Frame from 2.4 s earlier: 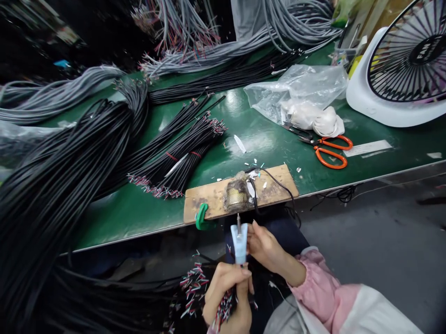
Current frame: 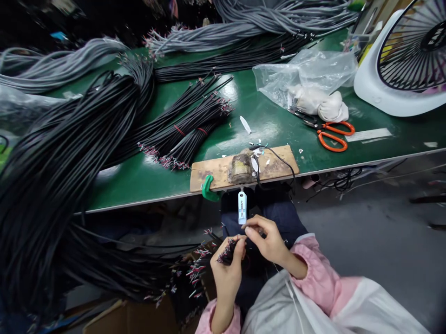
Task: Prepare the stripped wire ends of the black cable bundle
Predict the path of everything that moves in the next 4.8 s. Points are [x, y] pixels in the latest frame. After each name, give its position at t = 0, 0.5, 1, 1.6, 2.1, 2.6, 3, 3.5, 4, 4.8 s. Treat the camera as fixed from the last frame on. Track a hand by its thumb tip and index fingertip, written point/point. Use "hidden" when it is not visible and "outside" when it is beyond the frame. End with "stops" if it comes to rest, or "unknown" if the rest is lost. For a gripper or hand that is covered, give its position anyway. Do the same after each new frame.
black cable bundle with stripped ends: [229, 253] [234, 257] [226, 264] [228, 266] [226, 266] [233, 271] [225, 271] [224, 269] [223, 267] [219, 263]
left hand: [242, 239]/[245, 244] [248, 244]/[252, 248] [245, 246]/[247, 250] [244, 246]/[247, 254] [244, 246]/[246, 255] [252, 251]/[254, 260] [244, 250]/[247, 256] [244, 247]/[248, 253] [243, 247]/[242, 249] [241, 236]/[241, 243]
right hand: [242, 230]/[239, 230] [242, 240]/[242, 244] [243, 240]/[246, 246] [245, 238]/[249, 251] [242, 237]/[244, 243] [245, 226]/[259, 239] [249, 245]/[245, 250] [250, 241]/[244, 245] [244, 244]/[246, 247] [240, 191]/[239, 209]

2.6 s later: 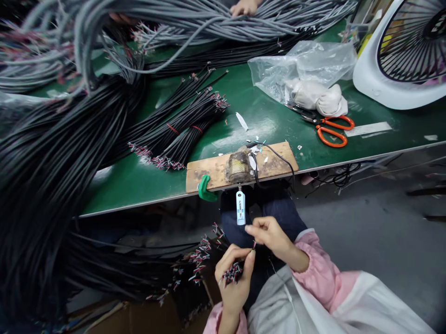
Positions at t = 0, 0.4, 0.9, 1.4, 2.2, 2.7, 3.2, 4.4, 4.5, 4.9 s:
black cable bundle with stripped ends: [233, 272] [224, 273] [224, 270] [223, 268] [218, 266] [223, 260] [225, 258] [234, 267] [227, 266] [227, 264]
left hand: [251, 250]/[254, 259] [244, 250]/[247, 256] [243, 247]/[248, 253] [242, 247]/[242, 249] [240, 237]/[241, 244] [243, 234]/[243, 243] [247, 231]/[249, 236] [244, 253]/[246, 255] [242, 250]/[242, 257] [247, 245]/[250, 251]
right hand: [244, 225]/[258, 238] [249, 245]/[245, 250] [250, 241]/[244, 245] [244, 245]/[246, 247] [237, 192]/[237, 209] [250, 192]/[227, 213] [250, 189]/[233, 217] [235, 240]/[228, 240] [239, 239]/[231, 244] [242, 241]/[242, 245]

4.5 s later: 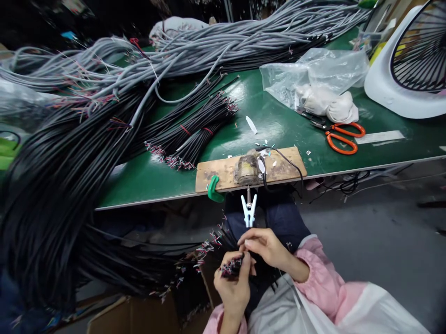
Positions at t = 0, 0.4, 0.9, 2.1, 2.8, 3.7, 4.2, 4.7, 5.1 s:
black cable bundle with stripped ends: [232, 268] [233, 266] [236, 269] [225, 272] [230, 271] [227, 275] [226, 273] [225, 270] [223, 266]
left hand: [247, 253]/[247, 259] [253, 248]/[255, 254] [253, 248]/[257, 256] [246, 251]/[248, 257] [252, 253]/[255, 264] [252, 257]/[254, 268] unknown
right hand: [244, 241]/[236, 246] [248, 243]/[247, 247] [253, 237]/[256, 247] [255, 242]/[251, 249] [257, 246]/[258, 254] [267, 257]/[256, 258] unknown

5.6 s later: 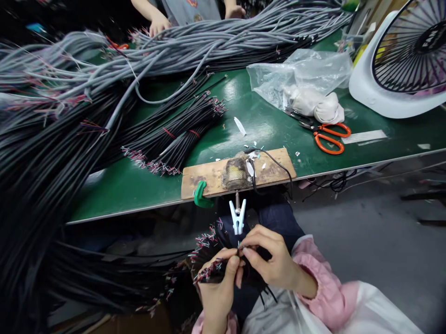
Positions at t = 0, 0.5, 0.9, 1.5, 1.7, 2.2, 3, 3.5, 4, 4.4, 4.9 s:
black cable bundle with stripped ends: [214, 270] [220, 276] [219, 273] [222, 281] [216, 277] [210, 287] [219, 274] [221, 280] [227, 277] [241, 296] [241, 299]
left hand: [237, 252]/[239, 256] [249, 259]/[246, 270] [247, 255]/[247, 265] [245, 257]/[250, 249] [240, 253]/[242, 244] [238, 251]/[240, 261] [244, 241]/[247, 251] [246, 256]/[244, 253] [241, 258]/[244, 264] [254, 272]/[258, 278] [257, 274]/[261, 280]
right hand: [245, 250]/[237, 251] [240, 260]/[245, 258] [248, 255]/[245, 263] [240, 251]/[241, 253] [239, 249]/[239, 250] [244, 209]/[235, 221] [250, 200]/[231, 224] [240, 249]/[239, 254] [248, 236]/[252, 242] [242, 250]/[242, 246] [239, 248]/[241, 252]

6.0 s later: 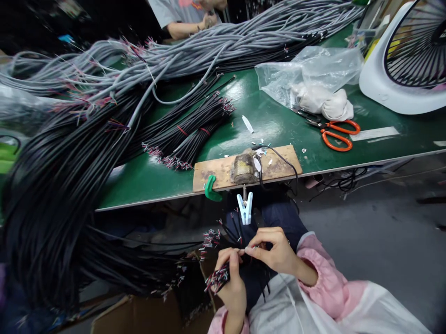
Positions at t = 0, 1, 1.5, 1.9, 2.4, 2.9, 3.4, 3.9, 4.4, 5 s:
black cable bundle with stripped ends: [220, 277] [244, 261] [227, 261] [231, 262] [228, 261] [231, 263] [231, 262] [229, 264] [233, 267] [228, 260]
left hand: [233, 252]/[238, 256] [252, 250]/[253, 248] [248, 244]/[248, 252] [252, 247]/[253, 254] [248, 247]/[250, 258] [249, 247]/[253, 265] [251, 248]/[253, 263] [248, 248]/[251, 263] [253, 252]/[255, 268] [243, 244]/[247, 257]
right hand: [243, 249]/[246, 253] [227, 245]/[227, 233] [248, 237]/[244, 238] [252, 237]/[250, 243] [253, 241]/[253, 249] [253, 251]/[249, 253] [252, 247]/[249, 249] [249, 248]/[250, 252] [253, 251]/[255, 251] [257, 238]/[257, 245]

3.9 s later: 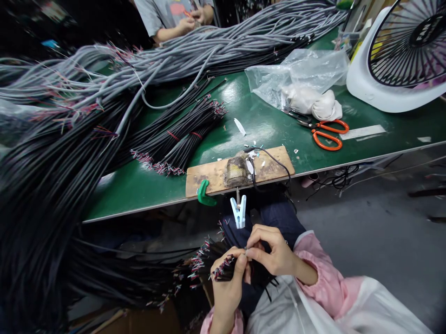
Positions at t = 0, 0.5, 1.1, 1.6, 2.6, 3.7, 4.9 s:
left hand: [244, 251]/[248, 267] [249, 255]/[252, 271] [239, 248]/[244, 261] [242, 251]/[245, 260] [245, 248]/[246, 260] [248, 250]/[249, 253] [245, 249]/[248, 262]
right hand: [244, 252]/[247, 255] [249, 255]/[252, 254] [252, 241]/[252, 248] [250, 235]/[249, 243] [248, 242]/[246, 249] [247, 242]/[246, 247] [247, 246]/[247, 249]

